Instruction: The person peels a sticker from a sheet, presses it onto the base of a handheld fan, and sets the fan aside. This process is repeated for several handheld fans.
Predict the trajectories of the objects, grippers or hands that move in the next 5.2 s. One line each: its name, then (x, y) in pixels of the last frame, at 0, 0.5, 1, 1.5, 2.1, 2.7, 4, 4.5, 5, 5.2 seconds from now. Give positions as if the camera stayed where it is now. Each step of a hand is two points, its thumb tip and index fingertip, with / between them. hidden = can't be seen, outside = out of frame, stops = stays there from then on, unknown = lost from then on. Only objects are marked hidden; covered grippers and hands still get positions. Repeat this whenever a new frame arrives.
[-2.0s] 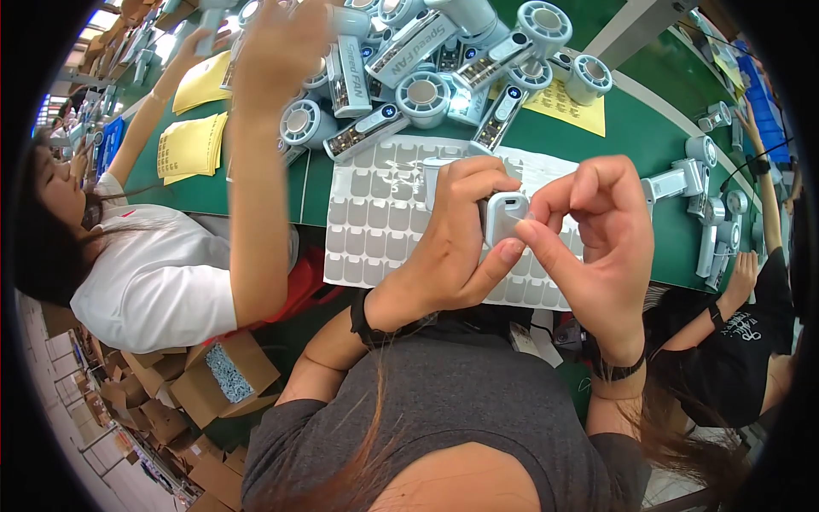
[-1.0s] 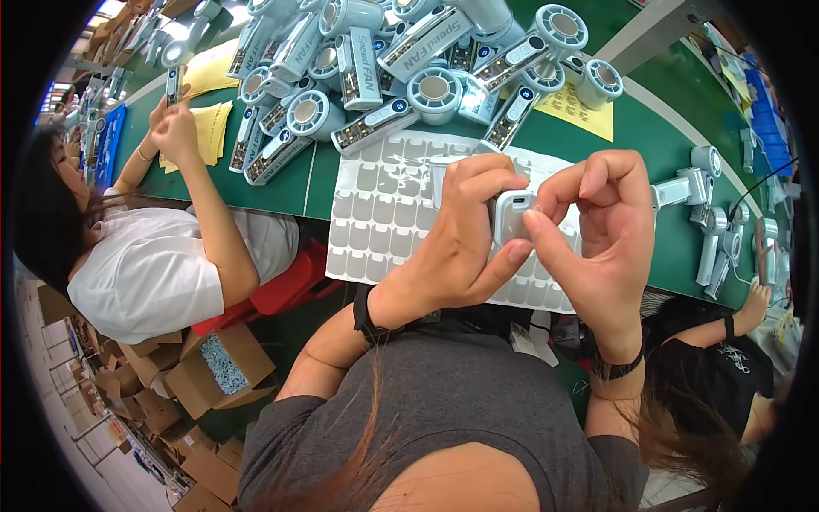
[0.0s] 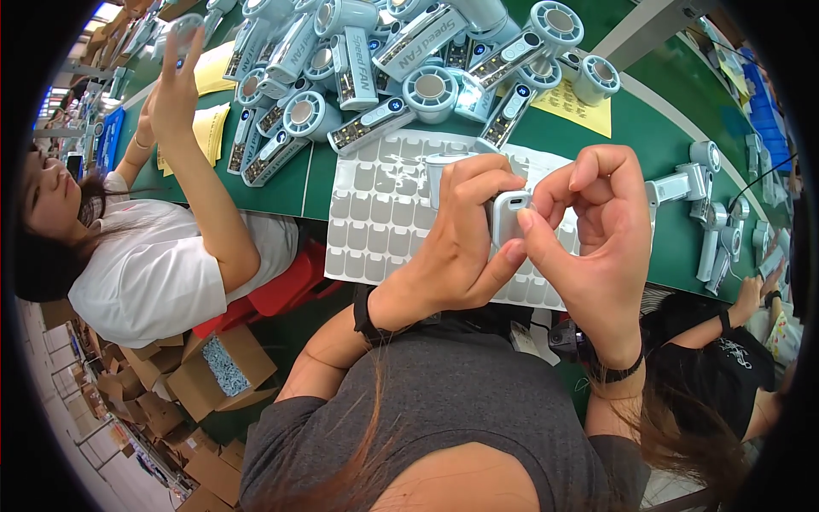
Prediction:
light blue handheld fan: (501, 236) (508, 251) (678, 199) (643, 78) (655, 75) (655, 75) (655, 75) (655, 75) hidden hidden
light blue handheld fan: (390, 113) (390, 113) (390, 113) (393, 119) (402, 141) (463, 174) (500, 196) (498, 191) (497, 190) (496, 185)
right hand: (529, 217)/(573, 179) (532, 229)/(546, 185) (711, 198)/(698, 185) (636, 103)/(653, 98) (542, 212)/(544, 193) (546, 207)/(549, 194) (529, 223)/(571, 171) (531, 218)/(580, 176) (529, 220)/(581, 177) (533, 222)/(591, 189)

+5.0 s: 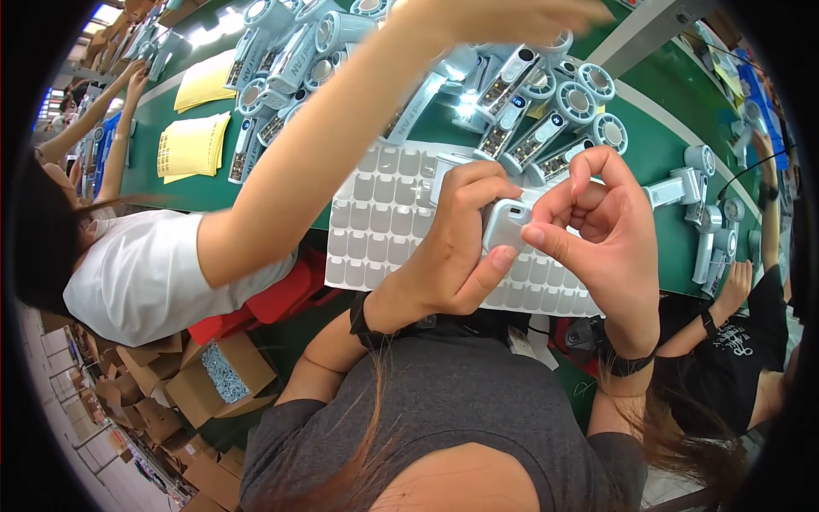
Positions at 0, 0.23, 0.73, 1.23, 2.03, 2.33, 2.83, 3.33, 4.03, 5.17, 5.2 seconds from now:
light blue handheld fan: (494, 215) (493, 211) (491, 222) (492, 226) (500, 234) (495, 229) (670, 93) (674, 100) (674, 100) hidden hidden
light blue handheld fan: (520, 69) (520, 69) (520, 69) (520, 69) (520, 69) (520, 69) (520, 69) (392, 161) (436, 193) (473, 207) (472, 207)
left hand: (512, 252)/(512, 186) (515, 248)/(511, 182) (512, 247)/(506, 181) (513, 249)/(508, 184) (513, 257)/(512, 195) (524, 242)/(514, 164) (496, 128)/(469, 96) (428, 139)/(367, 117) (473, 220)/(414, 151) (493, 262)/(497, 179) (494, 259)/(497, 179)
right hand: (525, 233)/(576, 190) (529, 235)/(585, 203) (527, 232)/(584, 207) (528, 225)/(578, 189) (525, 227)/(549, 181) (553, 238)/(561, 205) (668, 106)/(678, 112) (566, 207)/(564, 199) (523, 210)/(527, 206) (513, 214)/(557, 181) (512, 214)/(557, 182)

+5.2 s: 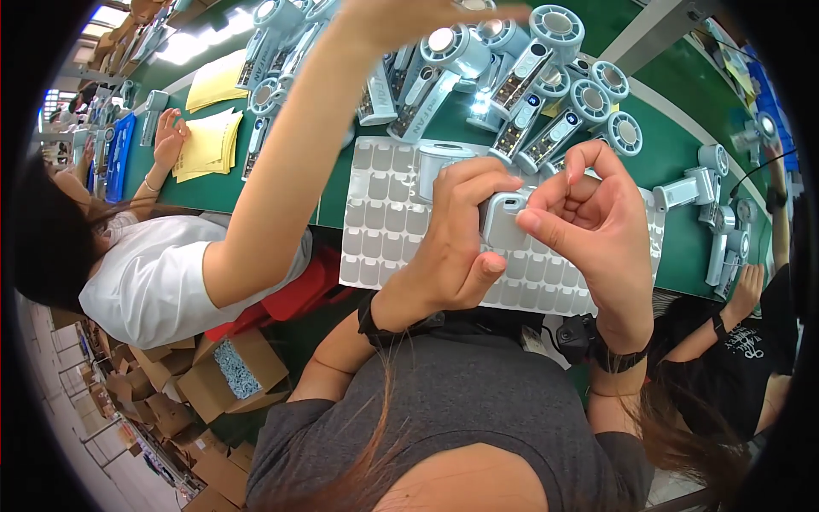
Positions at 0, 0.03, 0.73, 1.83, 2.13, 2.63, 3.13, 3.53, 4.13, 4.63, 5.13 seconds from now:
light blue handheld fan: (484, 205) (484, 205) (511, 204) (696, 106) (696, 106) (696, 106) (696, 106) (696, 106) (696, 106) (696, 106) hidden
light blue handheld fan: (431, 88) (431, 88) (431, 88) (408, 137) (426, 176) (429, 182) (452, 212) (441, 209) (440, 221) (455, 236) (710, 137)
gray sticker: hidden hidden hidden hidden hidden hidden (521, 230) (483, 226) (484, 227) (486, 230) hidden
left hand: (505, 260)/(510, 178) (507, 258)/(510, 178) (541, 245)/(516, 166) (424, 135)/(390, 114) (468, 171)/(408, 141) (485, 189)/(419, 139) (490, 275)/(467, 167) (473, 293)/(486, 175) (496, 260)/(490, 181) (503, 243)/(494, 186) (399, 129)/(347, 110)
right hand: (525, 212)/(569, 180) (525, 212)/(569, 180) (550, 216)/(561, 184) (534, 220)/(530, 201) (524, 217)/(521, 194) (522, 214)/(521, 201) (536, 222)/(545, 203) (501, 215)/(539, 169) (501, 215)/(548, 178) (510, 221)/(543, 183) (741, 168)/(732, 162)

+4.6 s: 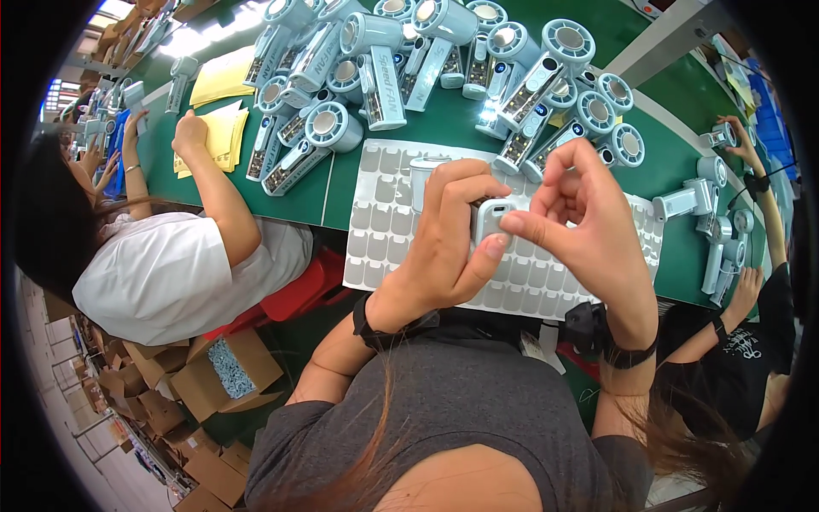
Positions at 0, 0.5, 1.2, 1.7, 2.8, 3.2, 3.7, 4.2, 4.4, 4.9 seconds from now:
light blue handheld fan: (476, 211) (707, 145) (688, 119) (688, 119) (688, 119) (688, 119) (688, 119) (688, 119) (688, 119) hidden
light blue handheld fan: (380, 76) (380, 76) (356, 143) (449, 182) (463, 208) (471, 228) (475, 240) (477, 234) (483, 239) (580, 210)
left hand: (508, 241)/(500, 186) (407, 130)/(356, 109) (383, 139)/(321, 108) (485, 206)/(430, 151) (493, 269)/(496, 180) (501, 272)/(506, 189) (499, 265)/(509, 193) (498, 263)/(508, 191) (499, 259)/(509, 192) (531, 191)/(500, 121)
right hand: (515, 220)/(547, 183) (737, 176)/(729, 171) (562, 211)/(558, 197) (501, 219)/(503, 200) (524, 227)/(554, 181) (514, 226)/(556, 189) (511, 226)/(558, 192) (506, 226)/(558, 190) (508, 224)/(558, 190) (649, 197)/(642, 185)

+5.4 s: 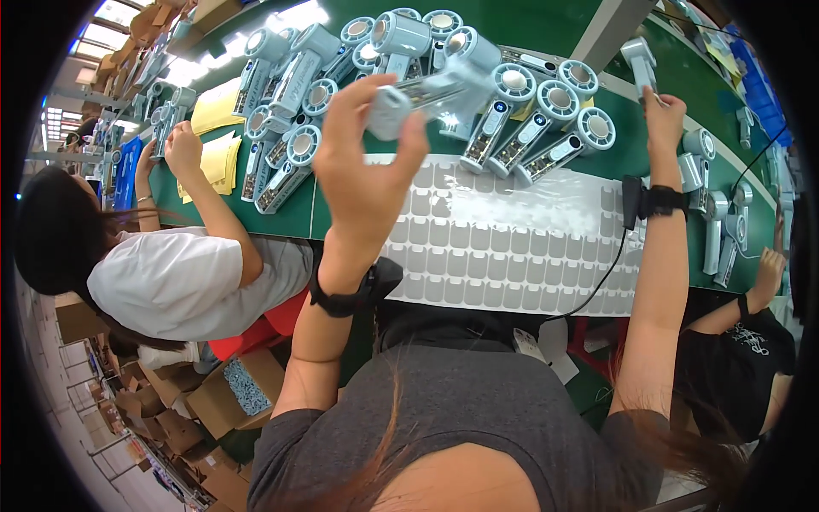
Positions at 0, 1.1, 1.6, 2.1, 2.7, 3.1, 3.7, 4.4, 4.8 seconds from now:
light blue handheld fan: (644, 72) (613, 62) (613, 62) (613, 62) (613, 62) (613, 62) (613, 62) hidden hidden
light blue handheld fan: (429, 95) (356, 195) (378, 199) (379, 203) (380, 210) (384, 211) (388, 206) (401, 209) (415, 202)
gray sticker: hidden hidden hidden hidden (413, 219) (412, 221) (410, 217) (427, 220) (440, 211)
left hand: (428, 117)/(395, 95) (399, 202)/(342, 156) (425, 211)/(368, 162) (427, 218)/(375, 168) (410, 250)/(398, 176) (414, 245)/(402, 178) (420, 237)/(403, 177) (439, 233)/(415, 180) (447, 228)/(399, 161)
right hand: (645, 86)/(660, 97) (466, 211)/(459, 199) (454, 208)/(453, 197) (452, 205)/(454, 198) (426, 202)/(449, 166) (424, 205)/(461, 159) (419, 204)/(461, 158) (436, 193)/(476, 158) (440, 177)/(437, 174)

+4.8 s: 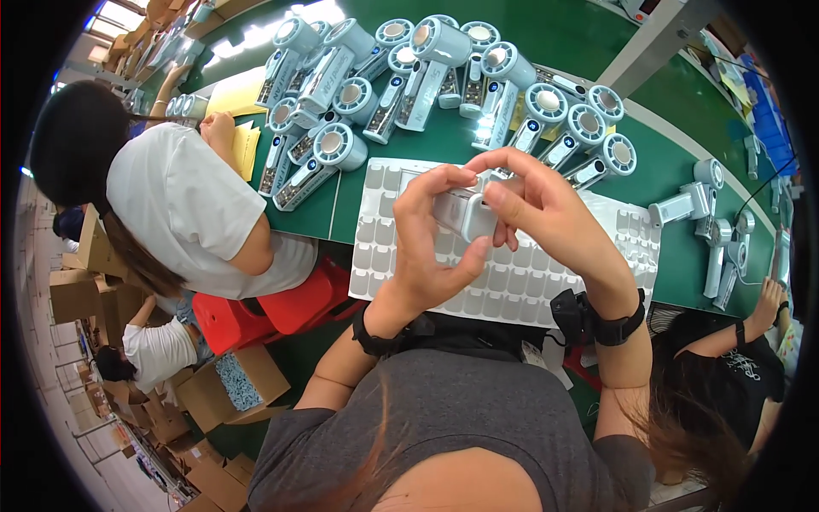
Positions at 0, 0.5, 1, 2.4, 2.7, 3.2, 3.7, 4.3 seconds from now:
light blue handheld fan: (458, 209) (443, 207) (458, 205) (676, 111) (676, 111) (676, 111) (676, 111) hidden
light blue handheld fan: (314, 172) (314, 172) (314, 172) (381, 191) (441, 204) (468, 212) (489, 232) (492, 230)
gray sticker: (479, 220) (442, 213) (461, 214) hidden hidden hidden hidden hidden
left hand: (480, 237)/(446, 166) (477, 237)/(422, 159) (498, 242)/(429, 177) (402, 177)/(352, 160) (481, 200)/(430, 171) (510, 230)/(470, 171) (517, 273)/(517, 206) (512, 270)/(519, 207)
right hand: (484, 187)/(475, 183) (468, 217)/(455, 175) (473, 238)/(470, 181) (574, 259)/(574, 244) (556, 261)/(559, 246) (554, 262)/(559, 255) (535, 246)/(559, 203) (529, 235)/(567, 194)

